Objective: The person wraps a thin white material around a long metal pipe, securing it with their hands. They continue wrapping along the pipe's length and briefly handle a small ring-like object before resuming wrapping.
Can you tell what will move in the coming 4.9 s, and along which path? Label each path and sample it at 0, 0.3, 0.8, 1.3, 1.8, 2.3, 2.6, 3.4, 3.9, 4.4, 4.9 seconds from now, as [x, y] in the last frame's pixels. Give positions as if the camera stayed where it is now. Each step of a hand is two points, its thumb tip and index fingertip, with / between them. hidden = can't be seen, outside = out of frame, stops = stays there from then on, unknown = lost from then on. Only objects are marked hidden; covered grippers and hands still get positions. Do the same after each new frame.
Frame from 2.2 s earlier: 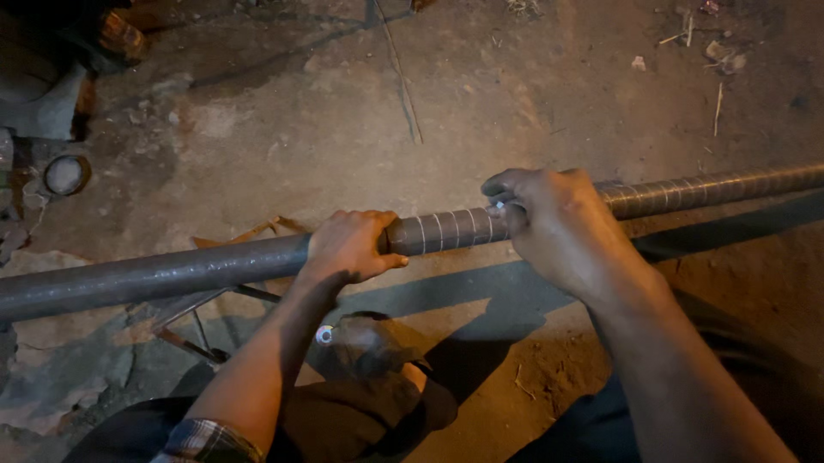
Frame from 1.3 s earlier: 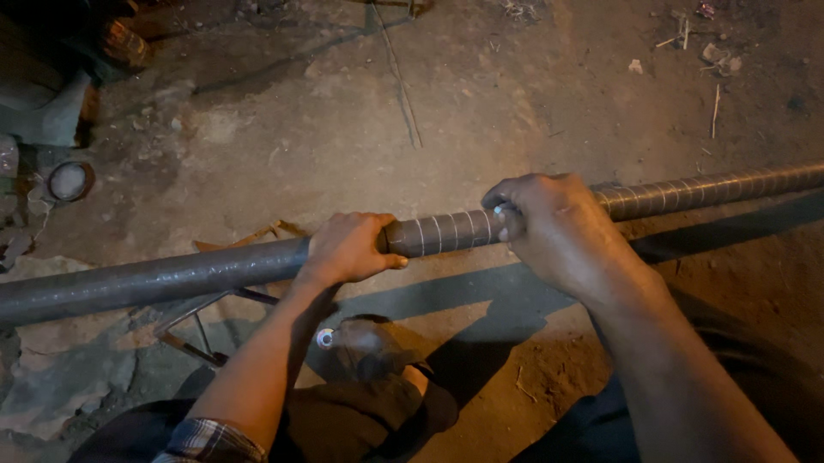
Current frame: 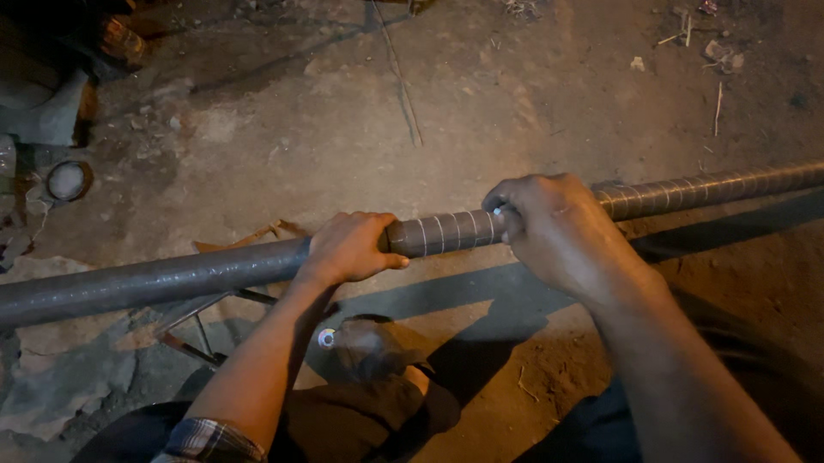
long metal pipe with white ring marks: [418, 235] [418, 235] [424, 236] [426, 239] [420, 238] [390, 243] [368, 248] [362, 254] [356, 255] [355, 253] [389, 238]
small white chalk piece: [497, 211] [496, 212] [497, 214] [495, 213] [496, 200] [445, 214] [425, 226] [414, 237] [412, 246] [407, 233] [422, 210]
left hand: [406, 266]/[393, 231] [406, 265]/[394, 229] [407, 275]/[399, 218] [368, 255]/[370, 228] [382, 275]/[380, 217] [383, 260]/[368, 224] [397, 262]/[378, 242] [398, 257]/[390, 242] [401, 259]/[388, 243] [389, 247]/[376, 235] [393, 249]/[387, 208]
right hand: [493, 210]/[486, 206] [494, 212]/[488, 210] [509, 220]/[492, 215] [498, 219]/[488, 215] [500, 206]/[491, 191] [447, 212]/[440, 201] [435, 222]/[428, 216] [429, 230]/[420, 227] [428, 237]/[417, 234] [422, 226]/[416, 223] [429, 208]/[423, 201]

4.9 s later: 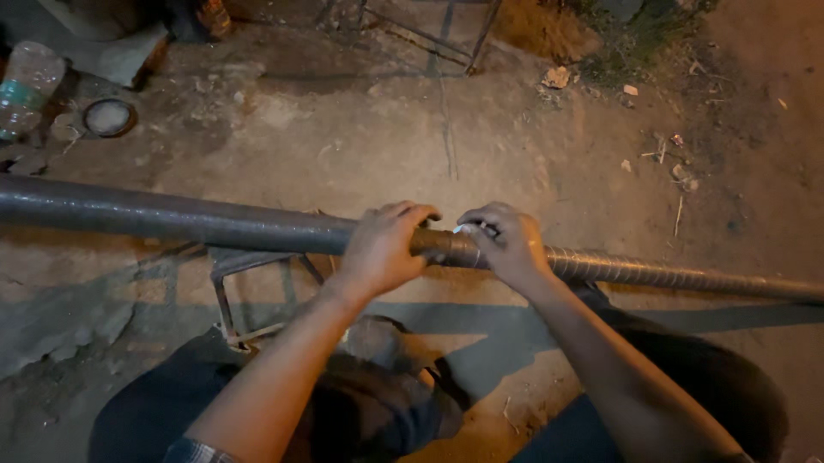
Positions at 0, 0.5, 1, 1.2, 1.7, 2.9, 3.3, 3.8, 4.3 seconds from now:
left hand: [428, 257]/[433, 219] [405, 269]/[406, 232] [400, 269]/[403, 234] [407, 263]/[412, 235] [404, 261]/[408, 238] [406, 253]/[415, 232] [405, 271]/[407, 246] [409, 271]/[415, 237] [408, 248]/[414, 239]
right hand: [468, 228]/[463, 222] [456, 238]/[456, 233] [453, 237]/[451, 234] [452, 236]/[452, 231] [446, 227]/[447, 221] [441, 228]/[442, 223] [447, 229]/[444, 225] [447, 235]/[446, 230] [444, 229]/[443, 226]

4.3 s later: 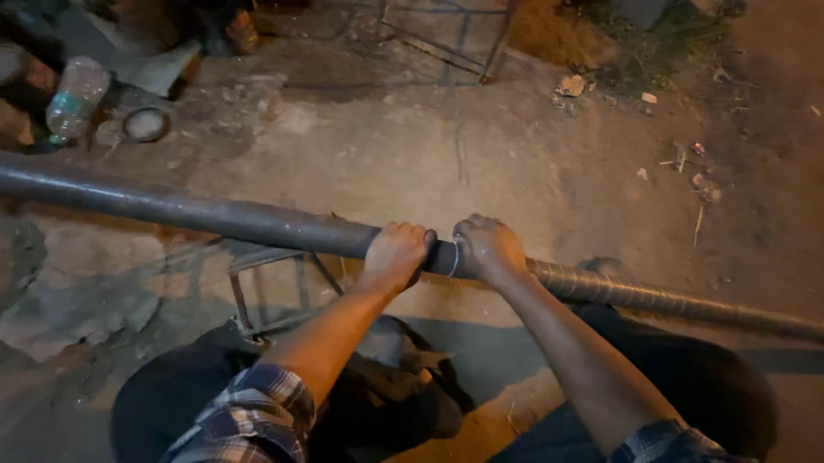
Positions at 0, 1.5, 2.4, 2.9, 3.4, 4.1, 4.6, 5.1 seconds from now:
left hand: [417, 251]/[424, 242] [424, 255]/[429, 241] [380, 269]/[393, 233] [359, 264]/[357, 240] [369, 241]/[363, 219] [397, 262]/[401, 221] [445, 274]/[448, 233] [436, 264]/[441, 246]
right hand: [451, 233]/[451, 229] [453, 234]/[453, 232] [496, 307]/[508, 250] [480, 287]/[483, 255] [470, 266]/[473, 240] [490, 251]/[503, 188] [481, 276]/[475, 228] [470, 266]/[469, 229]

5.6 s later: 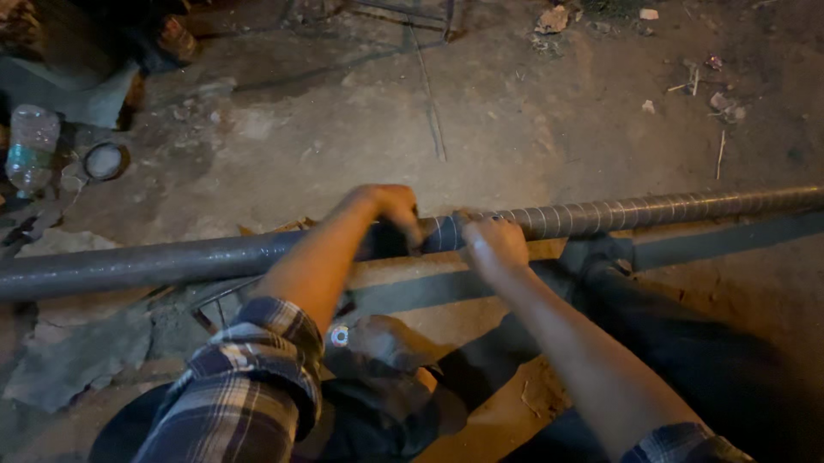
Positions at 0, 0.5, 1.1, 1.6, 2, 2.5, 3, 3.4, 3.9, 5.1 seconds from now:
left hand: [414, 254]/[410, 228] [405, 264]/[401, 222] [411, 253]/[404, 224] [407, 260]/[404, 230] [408, 262]/[404, 230] [408, 266]/[400, 229] [410, 265]/[401, 235] [412, 254]/[409, 232] [407, 260]/[404, 223] [405, 268]/[398, 228]
right hand: [458, 241]/[465, 235] [464, 246]/[453, 207] [460, 250]/[455, 211] [470, 240]/[455, 208] [466, 248]/[453, 208] [467, 238]/[448, 202] [468, 242]/[453, 203] [463, 237]/[451, 217] stops

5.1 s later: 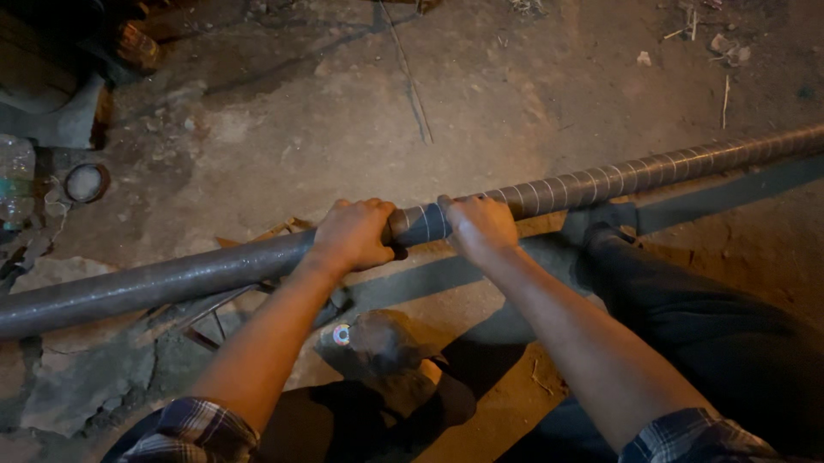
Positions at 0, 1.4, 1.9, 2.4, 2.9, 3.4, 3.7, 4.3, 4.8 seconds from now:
left hand: [401, 260]/[390, 219] [393, 252]/[392, 212] [393, 249]/[393, 215] [400, 251]/[393, 219] [395, 337]/[387, 321] [410, 367]/[393, 365] [438, 373]/[428, 366] [397, 261]/[386, 197] [395, 257]/[382, 209]
right hand: [449, 225]/[439, 203] [450, 225]/[435, 194] [450, 231]/[438, 199] [441, 221]/[427, 183] [466, 180]/[465, 167] [497, 137]/[500, 129] [497, 161]/[496, 151] [503, 174]/[503, 175] [506, 168]/[505, 171]

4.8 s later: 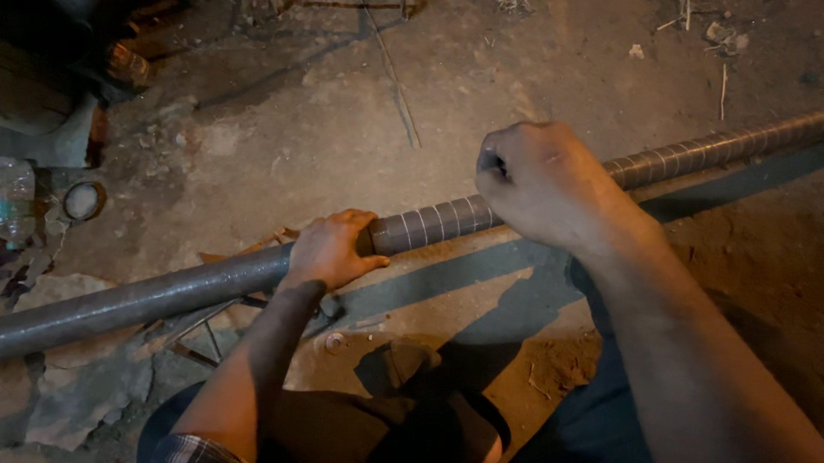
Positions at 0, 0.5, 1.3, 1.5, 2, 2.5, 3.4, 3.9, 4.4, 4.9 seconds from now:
long metal pipe with white ring marks: [406, 230] [406, 231] [405, 230] [405, 230] [398, 233] [389, 233] [406, 229] stops
left hand: [386, 264]/[372, 216] [387, 265]/[372, 215] [389, 263]/[371, 216] [389, 263]/[375, 215] [366, 260]/[367, 232] [376, 262]/[377, 251] [409, 256]/[399, 211] [404, 259]/[383, 221] [406, 256]/[385, 218] [398, 259]/[385, 211]
right hand: [485, 173]/[485, 176] [487, 171]/[489, 175] [484, 171]/[487, 177] [487, 171]/[489, 173] [540, 298]/[517, 296] [570, 260]/[554, 266] [769, 167]/[749, 187] [749, 108]/[719, 134] [565, 104]/[557, 132] [549, 106]/[537, 133]

